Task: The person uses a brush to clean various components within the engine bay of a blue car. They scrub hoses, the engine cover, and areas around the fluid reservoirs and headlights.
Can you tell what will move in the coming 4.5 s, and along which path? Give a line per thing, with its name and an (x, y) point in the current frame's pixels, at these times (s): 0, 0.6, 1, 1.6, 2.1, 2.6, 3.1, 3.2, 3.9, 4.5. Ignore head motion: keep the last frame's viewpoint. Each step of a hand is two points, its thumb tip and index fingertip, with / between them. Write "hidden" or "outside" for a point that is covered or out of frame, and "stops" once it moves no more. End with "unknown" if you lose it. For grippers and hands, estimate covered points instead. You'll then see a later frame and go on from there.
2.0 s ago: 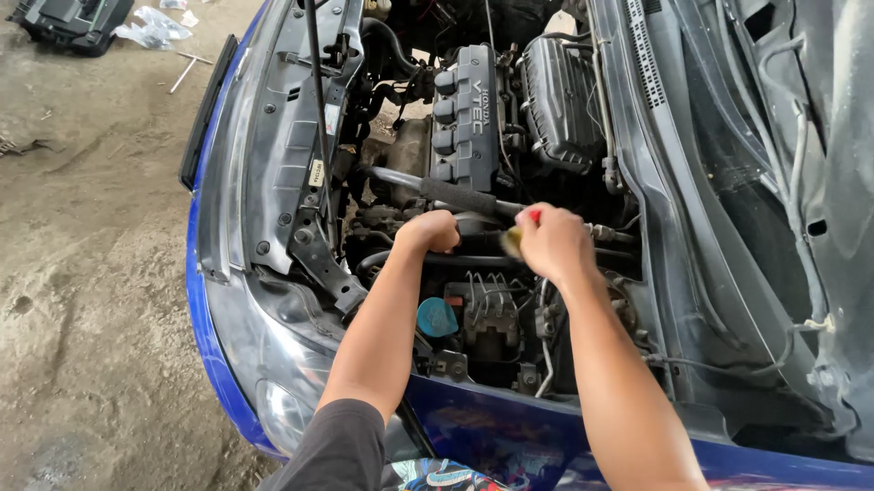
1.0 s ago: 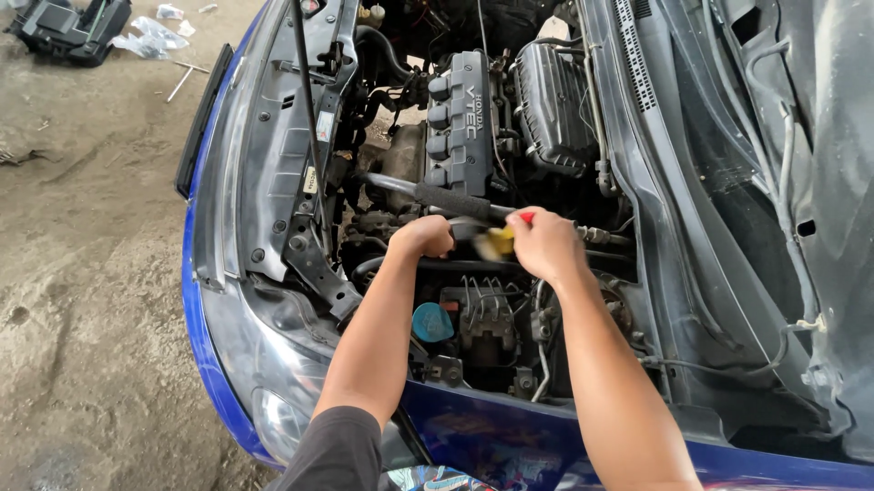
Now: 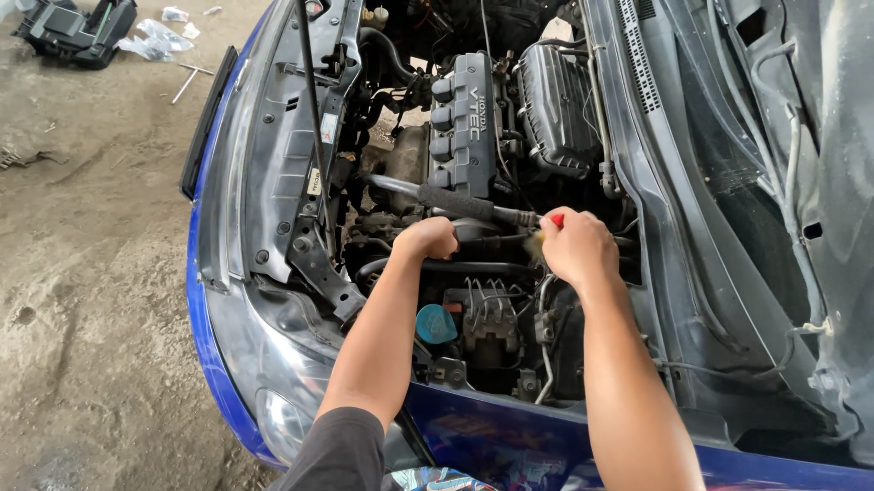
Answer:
yellow paintbrush with red handle tip: (544, 233) (540, 238) (504, 248) (487, 246) (495, 234) (507, 227) (492, 244) (512, 228) (498, 241) (507, 231)
left hand: (457, 254)/(451, 244) (460, 252)/(454, 242) (455, 258)/(449, 242) (456, 251)/(452, 242) (453, 251)/(452, 250) (452, 250)/(451, 252) (453, 250)/(450, 245) (455, 253)/(451, 247) (452, 248)/(450, 246) (447, 226)/(446, 220)
right hand: (545, 221)/(547, 223) (543, 220)/(541, 221) (511, 230)/(509, 231) (495, 237)/(491, 234) (487, 237)/(485, 230) (501, 233)/(498, 226) (503, 232)/(498, 230) (507, 228)/(504, 227) (519, 227)/(513, 223) (517, 233)/(515, 226)

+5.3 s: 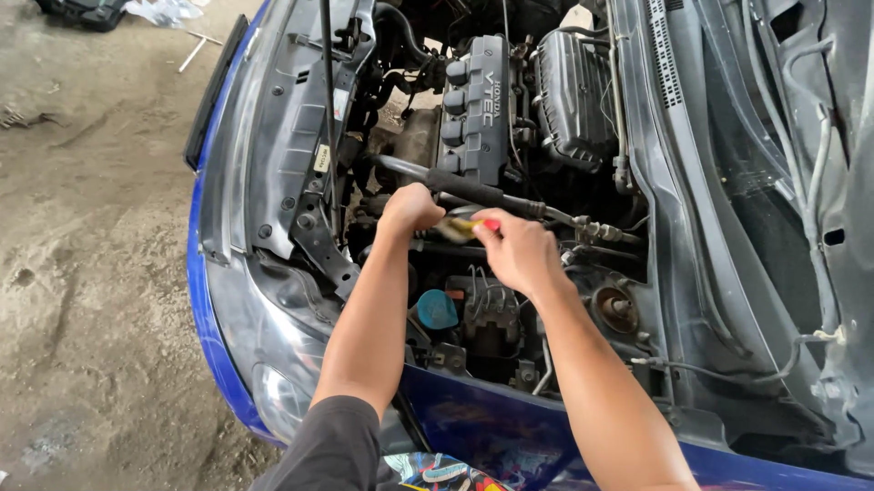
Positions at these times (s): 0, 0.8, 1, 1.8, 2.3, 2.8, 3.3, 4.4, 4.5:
yellow paintbrush with red handle tip: (468, 226) (439, 234) (460, 215) (440, 191) (435, 193) (441, 192) (452, 201) (447, 194) (447, 196)
left hand: (439, 212)/(427, 210) (426, 208)/(428, 210) (440, 212)/(456, 202) (460, 202)/(451, 204) (468, 203)/(453, 207) (467, 200)/(465, 202) (474, 180)/(483, 178) (462, 202)/(456, 193) (460, 206)/(452, 206)
right hand: (477, 232)/(471, 222) (446, 244)/(442, 229) (466, 225)/(466, 212) (465, 225)/(472, 220) (455, 261)/(460, 250) (448, 290)/(464, 290) (447, 293)/(458, 274) stops

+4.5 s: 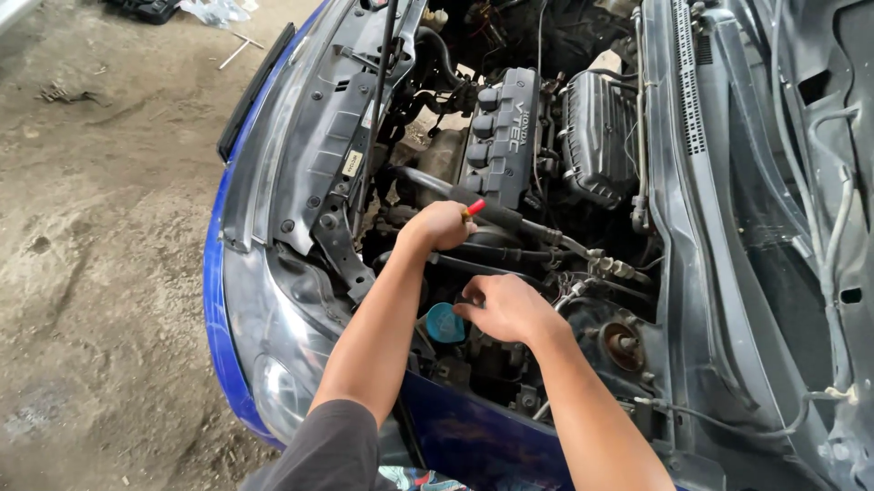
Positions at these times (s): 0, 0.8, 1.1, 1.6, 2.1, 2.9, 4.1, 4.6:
yellow paintbrush with red handle tip: (466, 215) (448, 186) (477, 213) (452, 186) (465, 213) (462, 200) (445, 204) (444, 203)
left hand: (477, 227)/(469, 226) (456, 203)/(449, 198) (491, 217)/(496, 214) (476, 200)/(466, 201) (471, 225)/(467, 224) (471, 215)/(469, 214) (462, 216)/(460, 210) (460, 213)/(458, 208)

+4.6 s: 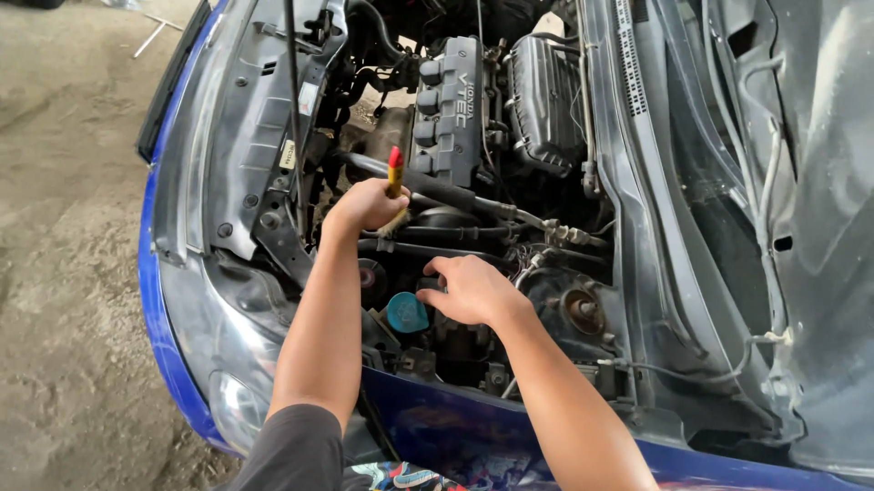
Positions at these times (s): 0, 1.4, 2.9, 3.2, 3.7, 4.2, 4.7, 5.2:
yellow paintbrush with red handle tip: (393, 191) (394, 186) (408, 187) (435, 199) (417, 188) (395, 184) (420, 198) (431, 214)
left hand: (411, 201)/(410, 195) (402, 197)/(403, 195) (434, 200)/(427, 196) (451, 206)/(461, 194) (444, 205)/(443, 201) (409, 201)/(400, 202) (439, 211)/(441, 207) (446, 225)/(448, 223)

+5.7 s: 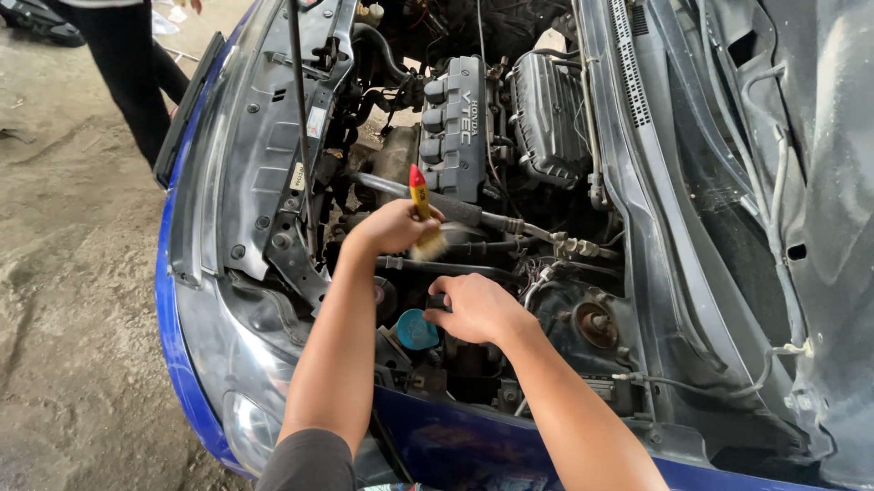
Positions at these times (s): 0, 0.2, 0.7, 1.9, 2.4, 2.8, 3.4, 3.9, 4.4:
yellow paintbrush with red handle tip: (423, 211) (415, 212) (435, 205) (408, 200) (412, 201) (367, 200) (361, 191) (376, 198) (386, 199)
left hand: (443, 225)/(447, 220) (434, 224)/(435, 222) (450, 211)/(459, 203) (415, 213)/(409, 210) (428, 214)/(420, 213) (378, 214)/(367, 212) (371, 197)/(373, 202) (396, 205)/(387, 198) (411, 200)/(396, 201)

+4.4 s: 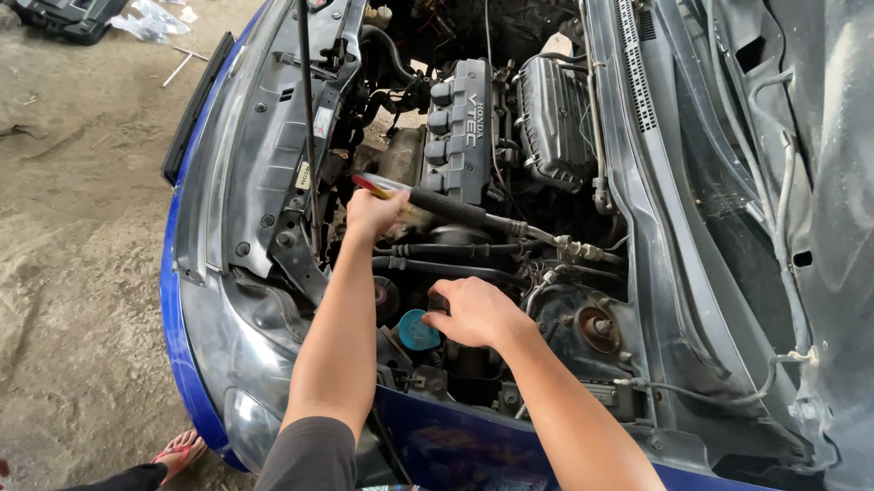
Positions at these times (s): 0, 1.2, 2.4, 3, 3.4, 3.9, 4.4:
yellow paintbrush with red handle tip: (389, 199) (399, 217) (463, 267) (482, 237) (480, 245) (446, 244) (448, 247)
left hand: (414, 200)/(399, 201) (414, 231)/(420, 223) (434, 275)/(427, 252) (426, 280)/(420, 262) (424, 278)/(416, 259) (423, 275)/(412, 258) (433, 264)/(421, 250)
right hand: (426, 315)/(430, 297) (436, 309)/(443, 290) (458, 256)/(458, 254) (468, 236)/(467, 232) (477, 251)/(467, 246) (458, 258)/(446, 248) (465, 256)/(454, 246)

